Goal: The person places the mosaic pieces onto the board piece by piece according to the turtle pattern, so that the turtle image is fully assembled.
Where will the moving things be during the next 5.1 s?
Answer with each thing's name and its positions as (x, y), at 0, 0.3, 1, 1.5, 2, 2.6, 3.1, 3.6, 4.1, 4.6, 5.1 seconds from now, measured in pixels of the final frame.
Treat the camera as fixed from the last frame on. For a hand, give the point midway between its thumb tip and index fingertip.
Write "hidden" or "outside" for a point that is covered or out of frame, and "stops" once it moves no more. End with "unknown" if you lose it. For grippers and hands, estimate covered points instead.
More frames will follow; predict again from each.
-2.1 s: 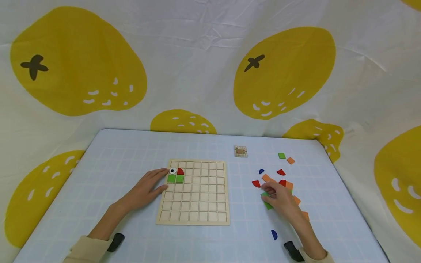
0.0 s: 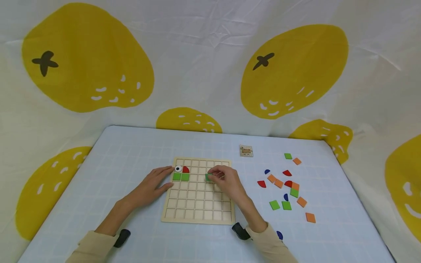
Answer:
teal-green square tile: (209, 178) (200, 178) (186, 183) stops
red quarter-circle tile: (262, 183) (262, 183) (262, 183) (262, 183) (262, 183) (262, 183) (262, 183) (262, 183) (262, 183) (259, 183) (244, 179)
right hand: (207, 177) (199, 178) (183, 183) (182, 185) (185, 184) (208, 181) (232, 177) (253, 177) (259, 183) (255, 183) (242, 181)

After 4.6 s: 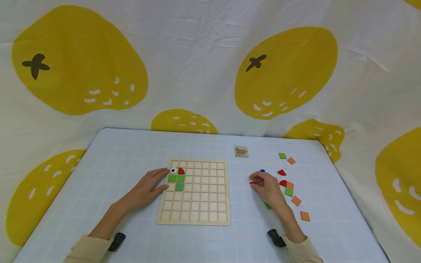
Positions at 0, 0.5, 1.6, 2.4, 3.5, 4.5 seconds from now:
red quarter-circle tile: (253, 183) (239, 180) (202, 179) (180, 189) (178, 195) (179, 195)
right hand: (250, 183) (236, 182) (200, 182) (178, 194) (178, 195) (197, 189)

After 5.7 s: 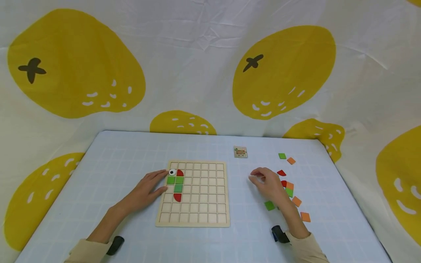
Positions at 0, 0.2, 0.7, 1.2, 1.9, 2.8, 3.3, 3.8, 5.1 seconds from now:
orange square tile: (265, 179) (265, 179) (265, 179) (266, 178) (252, 178) (224, 175) (207, 177) (192, 182) (186, 189)
right hand: (250, 178) (256, 178) (264, 179) (263, 180) (250, 178) (223, 175) (206, 177) (190, 182) (185, 189)

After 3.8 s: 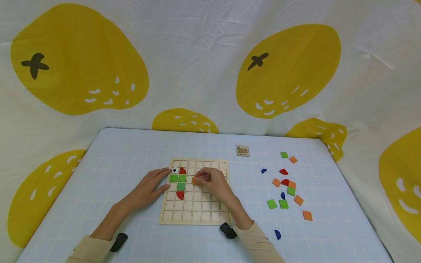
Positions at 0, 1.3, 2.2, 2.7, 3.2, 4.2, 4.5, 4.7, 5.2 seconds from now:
orange square tile: (195, 180) (189, 187) stops
orange square tile: (276, 183) (276, 183) (276, 183) (276, 183) (276, 183) (276, 183) (277, 183) (277, 182) (267, 180)
right hand: (194, 180) (188, 187) (206, 182) (227, 178) (249, 176) (273, 183) (274, 183) (273, 183) (264, 180)

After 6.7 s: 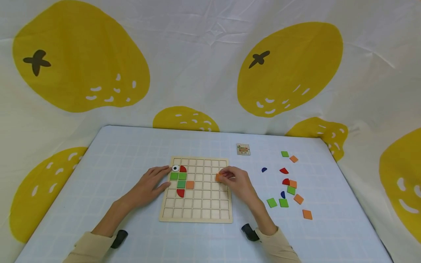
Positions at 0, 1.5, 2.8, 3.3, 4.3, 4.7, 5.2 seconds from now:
orange square tile: (219, 178) (189, 192) stops
right hand: (218, 178) (188, 192) (208, 193) (230, 189) (287, 192) (297, 198) (296, 199)

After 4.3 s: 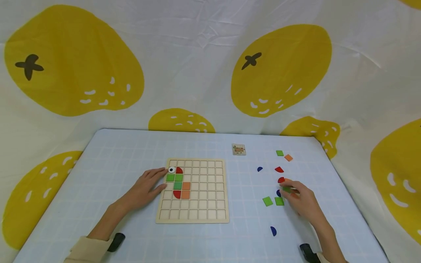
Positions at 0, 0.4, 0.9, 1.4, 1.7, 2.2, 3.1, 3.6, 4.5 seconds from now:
orange square tile: (293, 197) (293, 197) (294, 196) (283, 186) (272, 185) (247, 185) (208, 184) (197, 186) (194, 185)
right hand: (282, 191) (292, 196) (291, 197) (281, 189) (270, 186) (245, 183) (206, 184) (196, 186) (195, 187)

